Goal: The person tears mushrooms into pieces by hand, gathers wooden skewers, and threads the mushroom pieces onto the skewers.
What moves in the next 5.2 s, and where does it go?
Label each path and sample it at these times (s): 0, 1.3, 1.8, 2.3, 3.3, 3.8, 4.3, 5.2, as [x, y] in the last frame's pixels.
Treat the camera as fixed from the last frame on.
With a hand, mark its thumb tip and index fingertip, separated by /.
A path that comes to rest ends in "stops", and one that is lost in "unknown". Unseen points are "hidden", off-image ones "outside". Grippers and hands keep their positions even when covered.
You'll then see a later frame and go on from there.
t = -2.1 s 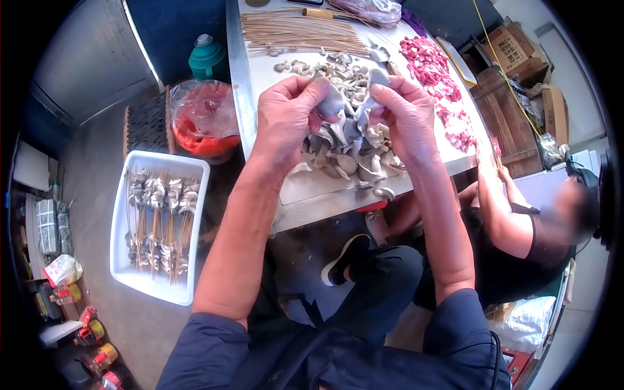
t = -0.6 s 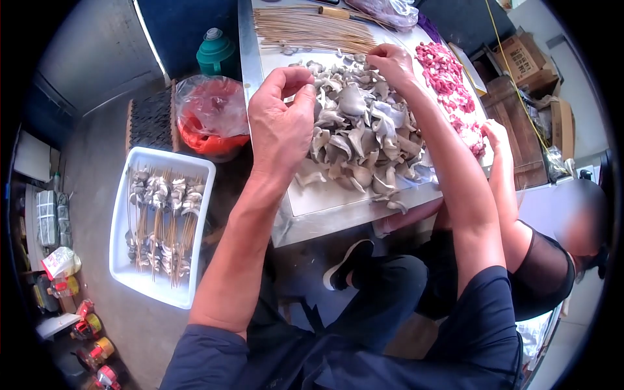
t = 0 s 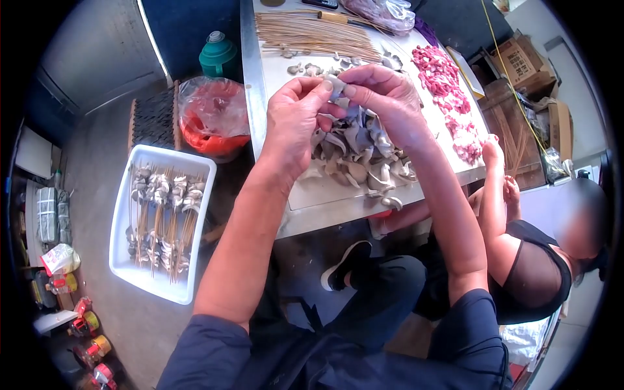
grey oyster mushroom cap: [392, 61] [392, 61] [385, 57] [379, 54] [373, 122] [390, 141] [395, 148] hidden
left hand: [330, 85]/[332, 82] [341, 103]/[347, 82] [315, 96]/[323, 81] [321, 99]/[324, 85] [347, 109]/[346, 104] [366, 129]/[365, 124] [371, 131]/[370, 134] [322, 93]/[329, 77]
right hand: [351, 87]/[343, 78] [417, 66]/[416, 66] [390, 64]/[396, 66] [391, 55]/[397, 47] [380, 109]/[374, 97] [373, 140]/[373, 130] [381, 141]/[377, 138] [412, 125]/[423, 109]

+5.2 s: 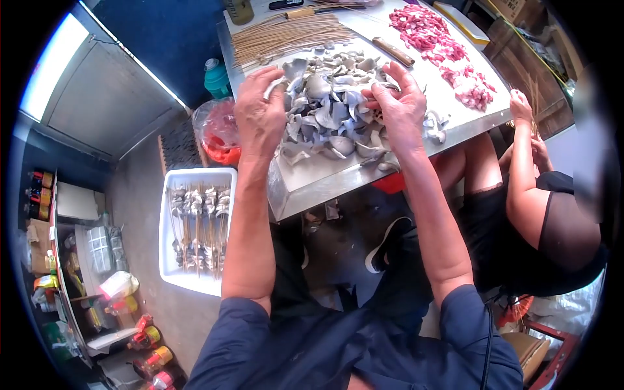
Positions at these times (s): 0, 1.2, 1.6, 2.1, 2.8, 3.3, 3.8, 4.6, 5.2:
bundle of wooden skewers: hidden hidden hidden [289, 33] outside [304, 220] [338, 257] [357, 292] [353, 268]
left hand: [281, 87]/[281, 71] [271, 87]/[272, 87] [277, 44]/[270, 34] [285, 41]/[281, 40] [270, 25]/[261, 47] [340, 240]/[331, 272] [359, 299]/[349, 312] [342, 317]/[348, 292] [311, 238]/[317, 235]
right hand: [377, 84]/[389, 65] [388, 84]/[382, 77] [390, 93]/[386, 85] [377, 110]/[374, 100] [391, 116]/[387, 109] [379, 252]/[359, 251] [375, 269]/[354, 270] [350, 309]/[342, 312] [352, 295]/[349, 300]

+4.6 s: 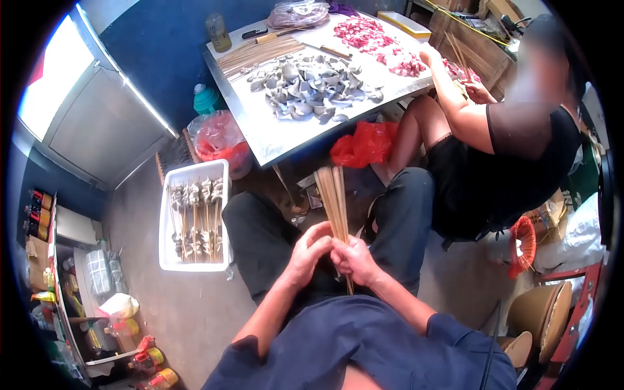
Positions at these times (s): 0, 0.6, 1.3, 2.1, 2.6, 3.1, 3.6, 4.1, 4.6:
bundle of wooden skewers: [338, 219] [330, 200] [358, 197] [355, 200] [353, 194] [342, 196] [345, 200] stops
grey and white mushroom piece: hidden hidden hidden [300, 107] [290, 106] [300, 135] [292, 142] stops
left hand: [328, 237]/[331, 225] [288, 169]/[293, 171] [297, 111]/[297, 105] [298, 110]/[300, 102] [282, 98]/[285, 100] [297, 136]/[296, 131] [290, 142]/[286, 137] [290, 146]/[289, 139] [291, 147]/[290, 139]
right hand: [336, 238]/[330, 244] [335, 225]/[334, 232] [350, 222]/[353, 223] [343, 222]/[346, 221] [337, 219]/[344, 216] [327, 221]/[335, 219] [330, 219]/[335, 222] stops

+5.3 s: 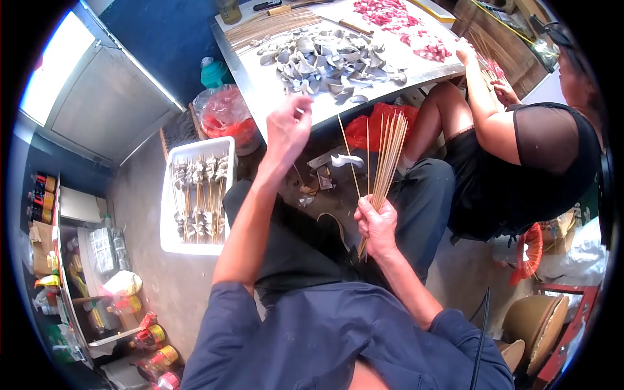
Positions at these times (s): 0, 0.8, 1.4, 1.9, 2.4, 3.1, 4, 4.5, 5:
grey and white mushroom piece: [317, 147] [330, 168] [326, 172] [325, 173] [326, 175] [343, 163] [329, 168] [328, 169] [325, 172]
pale mushroom piece: hidden [298, 111] [293, 111] [302, 124] [310, 131] [340, 156] [327, 161] [326, 164] [323, 166]
grey and white mushroom piece: hidden hidden hidden hidden hidden hidden [301, 106] [316, 127] [304, 126]
left hand: [306, 112]/[311, 101] [292, 106]/[296, 98] [293, 116]/[298, 103] [306, 124]/[302, 116] [307, 134]/[304, 126] [314, 122]/[316, 122] [305, 111]/[300, 107] [311, 121]/[309, 105] [291, 116]/[291, 113]

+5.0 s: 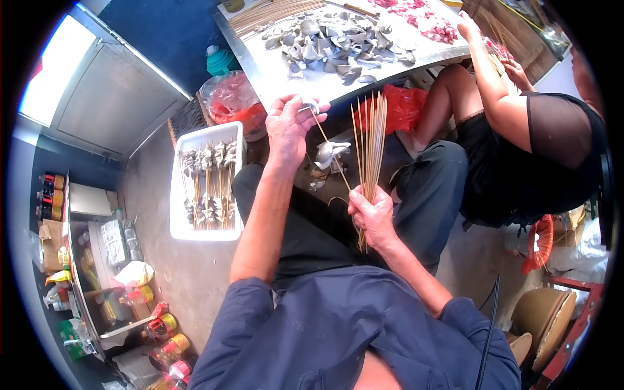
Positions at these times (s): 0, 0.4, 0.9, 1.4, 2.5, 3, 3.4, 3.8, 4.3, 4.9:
bundle of wooden skewers: [372, 172] [369, 173] [372, 177] [383, 167] hidden [372, 171] [373, 173] [374, 174] [383, 170] [384, 170]
grey and white mushroom piece: [334, 153] [332, 155] [336, 159] [348, 142] hidden [335, 152] [336, 154] [337, 156] [346, 151] [350, 151]
pale mushroom piece: [332, 147] [330, 149] [334, 153] [347, 137] hidden [332, 146] [333, 148] [334, 149] [343, 144] [348, 144]
grey and white mushroom piece: [311, 106] [314, 110] [330, 137] [341, 128] hidden [324, 140] [325, 142] [327, 143] [339, 138] [343, 138]
thin mushroom piece: hidden hidden hidden hidden [300, 109] [309, 112] [308, 113] [318, 117] [337, 128] [342, 130]
left hand: [297, 97]/[298, 94] [301, 101]/[302, 100] [322, 127]/[323, 130] [311, 101]/[312, 100] [300, 93]/[303, 89] [308, 100]/[313, 97] [307, 100]/[313, 99] [315, 107]/[318, 108] [329, 108]/[331, 110] [296, 34]/[292, 37]

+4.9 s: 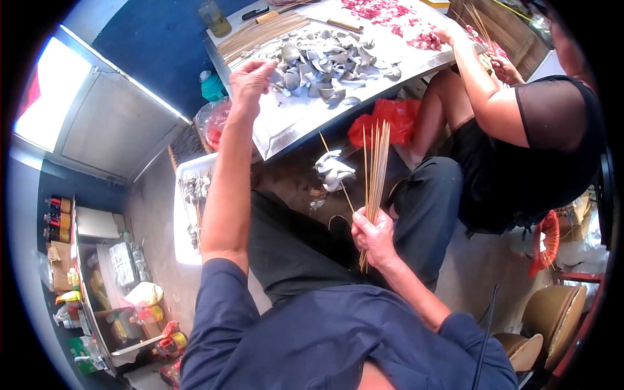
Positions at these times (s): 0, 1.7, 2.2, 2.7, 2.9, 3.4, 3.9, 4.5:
grey and white mushroom piece: [338, 176] hidden [327, 183] [326, 182] [328, 182] [329, 183] [330, 185] [335, 178]
pale mushroom piece: [335, 170] hidden [324, 176] [322, 175] [324, 175] [326, 176] [326, 179] [332, 172]
grey and white mushroom piece: [331, 164] hidden [318, 170] [316, 170] [318, 169] [320, 171] [321, 173] [327, 166]
thin mushroom piece: [329, 156] hidden [315, 163] [312, 161] [314, 161] [315, 161] [317, 165] [323, 159]
grey mushroom piece: hidden [270, 93] [275, 112] [290, 124] [298, 131] [302, 140] [316, 154] [324, 152]
left hand: [275, 63]/[273, 66] [269, 100]/[268, 88] [276, 112]/[275, 104] [294, 125]/[290, 116] [298, 132]/[294, 124] [291, 134]/[292, 131] [307, 151]/[307, 153] [276, 91]/[282, 82]

